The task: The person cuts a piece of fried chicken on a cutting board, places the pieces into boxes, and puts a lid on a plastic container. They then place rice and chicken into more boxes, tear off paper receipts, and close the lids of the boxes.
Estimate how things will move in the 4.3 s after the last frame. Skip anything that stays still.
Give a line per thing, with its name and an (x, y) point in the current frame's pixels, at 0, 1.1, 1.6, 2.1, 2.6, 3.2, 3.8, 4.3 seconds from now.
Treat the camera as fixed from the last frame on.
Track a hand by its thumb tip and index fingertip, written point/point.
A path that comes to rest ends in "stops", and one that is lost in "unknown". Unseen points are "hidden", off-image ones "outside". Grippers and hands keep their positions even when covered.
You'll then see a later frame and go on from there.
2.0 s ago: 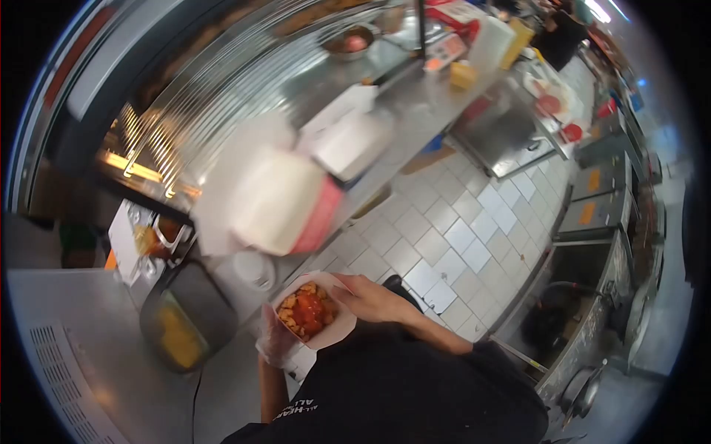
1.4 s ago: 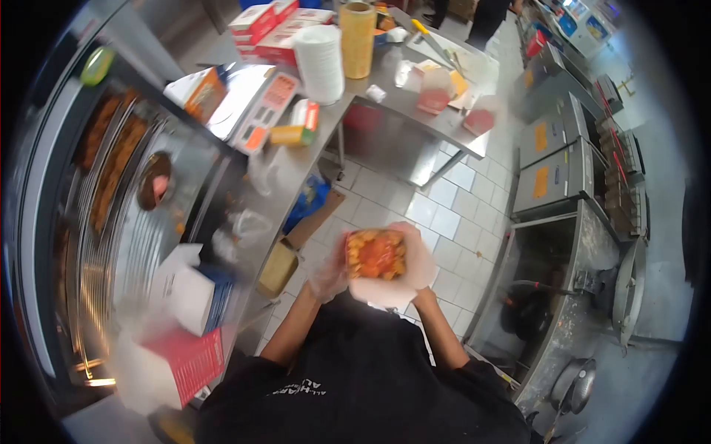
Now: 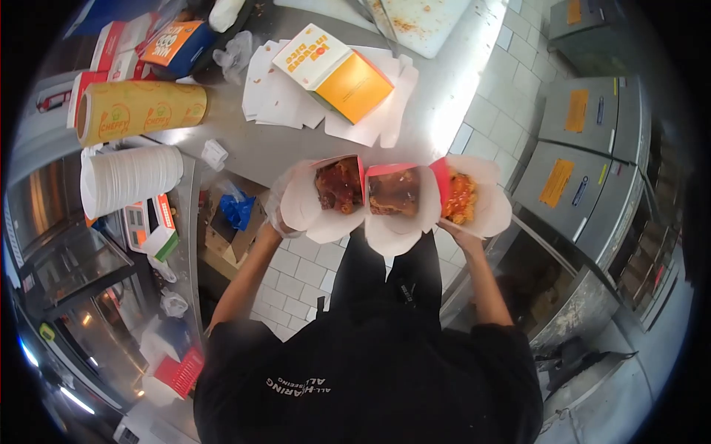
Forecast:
red takeout box of orange-sauced chicken: (463, 198) (424, 117) (427, 116) (507, 29) hidden hidden hidden hidden
red takeout box of dark-sauced chicken: (333, 189) (316, 187) (321, 184) (350, 97) hidden hidden hidden hidden
red takeout box of dark-sauced chicken: (394, 195) (390, 196) (388, 196) (458, 123) hidden hidden hidden hidden
left hand: (333, 205)/(329, 168) (361, 200)/(340, 194) (364, 185)/(342, 203) (423, 88)/(378, 97) unknown
right hand: (438, 211)/(448, 183) (420, 203)/(438, 181) (459, 112)/(449, 110) (525, 1)/(504, 6) unknown

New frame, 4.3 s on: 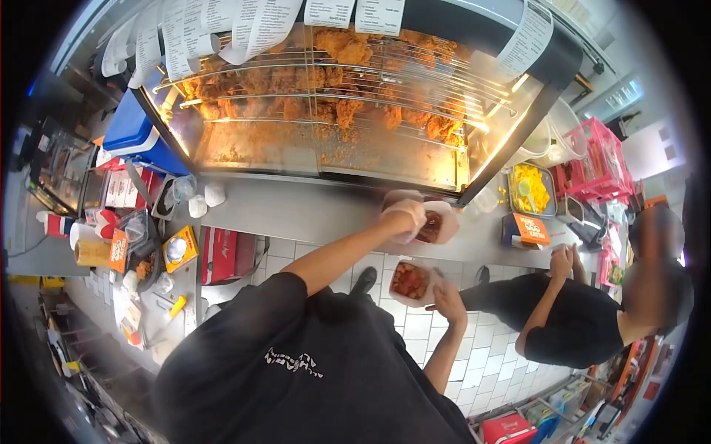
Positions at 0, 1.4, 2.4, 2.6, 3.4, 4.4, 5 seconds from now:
red takeout box of orange-sauced chicken: (411, 282) (346, 224) (349, 220) (349, 219) (349, 218) (346, 223) (351, 219)
red takeout box of dark-sauced chicken: (402, 211) (416, 215) stops
red takeout box of dark-sauced chicken: (433, 224) (449, 225) stops
left hand: (401, 229)/(404, 224) (350, 233)/(346, 229) (353, 228)/(357, 217) (356, 231)/(362, 218) (351, 223)/(359, 214) (337, 211)/(335, 211) (232, 258)/(234, 256)
right hand: (436, 285)/(430, 278) (356, 234)/(358, 234) (366, 226)/(367, 224) (366, 227)/(367, 224) (368, 223)/(368, 218) (366, 224)/(370, 219) (246, 273)/(242, 266)

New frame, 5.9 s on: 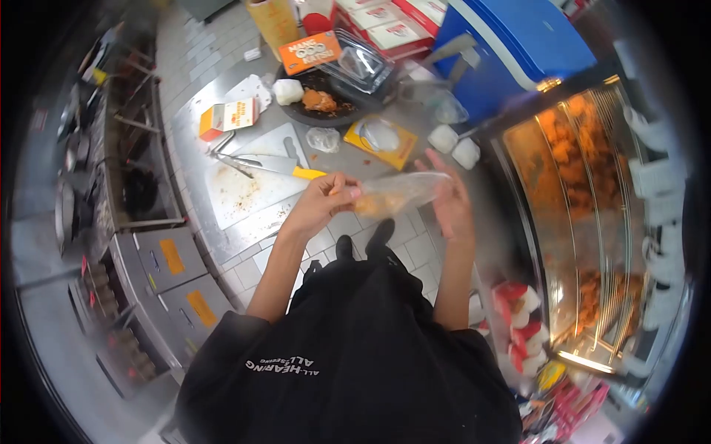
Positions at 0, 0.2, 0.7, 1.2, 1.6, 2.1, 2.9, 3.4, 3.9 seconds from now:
left hand: (359, 194)/(333, 197) (356, 186)/(337, 187) (282, 156)/(283, 154) (273, 129)/(269, 123) (278, 123)/(279, 116) (273, 125)/(273, 118) (280, 130)/(279, 129) (377, 149)/(377, 130) (385, 141)/(378, 124)
right hand: (430, 185)/(431, 162) (377, 199)/(370, 163) (319, 143)/(319, 135) (294, 148)/(301, 134) (303, 148)/(306, 135) (306, 145)/(308, 137) (401, 119)/(406, 117) (387, 137)/(391, 135) (413, 130)/(411, 131)

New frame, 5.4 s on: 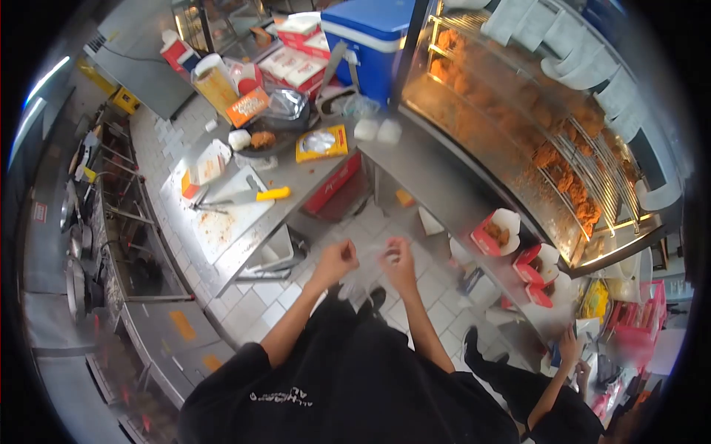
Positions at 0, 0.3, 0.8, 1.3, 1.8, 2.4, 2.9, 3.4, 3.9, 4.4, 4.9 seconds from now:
white paper receipt: (660, 194) (660, 194) (660, 194) (660, 194) (660, 194) (660, 194) (660, 194) (660, 194) (660, 194) (663, 193) (577, 316)
left hand: (357, 262)/(351, 258) (336, 283)/(329, 277) (282, 336)/(285, 327) unknown
right hand: (382, 253)/(386, 245) (368, 263)/(370, 255) (281, 328)/(284, 321) unknown

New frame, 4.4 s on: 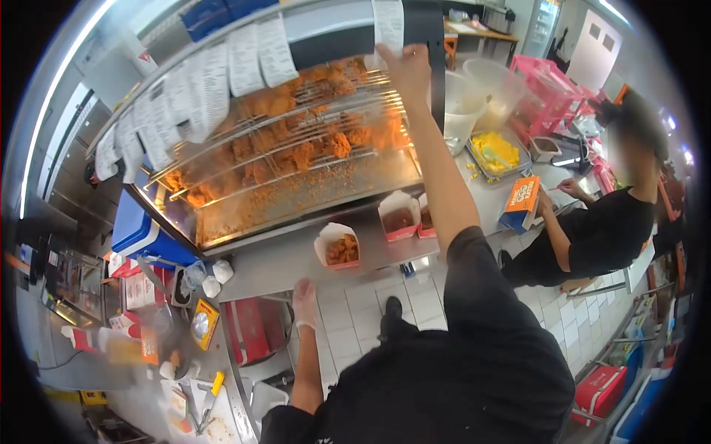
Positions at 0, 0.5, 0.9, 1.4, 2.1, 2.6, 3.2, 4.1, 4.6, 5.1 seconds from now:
red takeout box of orange-sauced chicken: (340, 249) (340, 254) (366, 242) (402, 231) (404, 228) (404, 227) stops
red takeout box of dark-sauced chicken: (398, 218) (398, 218) (398, 218) (437, 211) stops
red takeout box of dark-sauced chicken: (429, 219) (429, 219) (429, 219) (467, 208) stops
white paper receipt: (388, 30) (482, 189) (472, 181) (479, 170) (479, 170) (479, 170) hidden hidden hidden hidden
piece of fried chicken: hidden hidden hidden hidden hidden hidden (349, 78) (365, 71) (377, 68) (350, 174)
left hand: (312, 285)/(305, 278) (341, 271)/(335, 255) (367, 260)/(360, 244) (402, 251)/(391, 234) (398, 254)/(387, 231) (401, 251)/(387, 231) (338, 240)/(336, 238) (372, 81)/(364, 64) (380, 81)/(365, 66) (357, 196)/(327, 168)
right hand: (384, 50)/(409, 55) (486, 207)/(489, 208) (473, 206)/(479, 204) (484, 210)/(483, 209) (477, 224)/(490, 213) (445, 237)/(461, 221) (377, 260)/(381, 245) (340, 288)/(338, 287) (392, 271)/(389, 272) (367, 288)/(366, 291)

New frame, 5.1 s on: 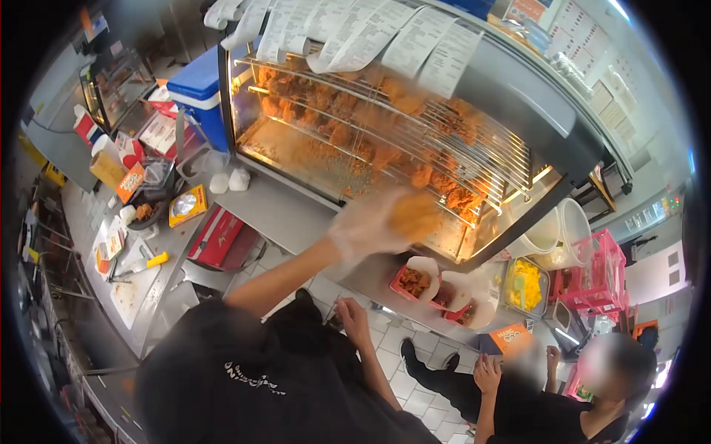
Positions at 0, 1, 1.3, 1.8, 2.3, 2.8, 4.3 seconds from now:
piece of fried chicken: (413, 214) (123, 295) (130, 304) (131, 304) (125, 300) (120, 287) (130, 289)
yellow-handled knife: (140, 266) (133, 266) (131, 266) (131, 266) (134, 267) (127, 278) (133, 298)
metal tongs: hidden (109, 279) (108, 278) (114, 277) (119, 253) stops
left hand: (404, 239)/(401, 194) (126, 303)/(119, 292) (135, 313)/(125, 300) (138, 316)/(128, 302) (132, 311)/(123, 298) (119, 295)/(109, 283) (122, 302)/(122, 284)
right hand: (340, 303)/(337, 304) (141, 267)/(140, 256) (118, 284)/(116, 275) (122, 273)/(119, 271) (150, 263)/(149, 257) (134, 291)/(144, 294) (139, 301)/(152, 308)

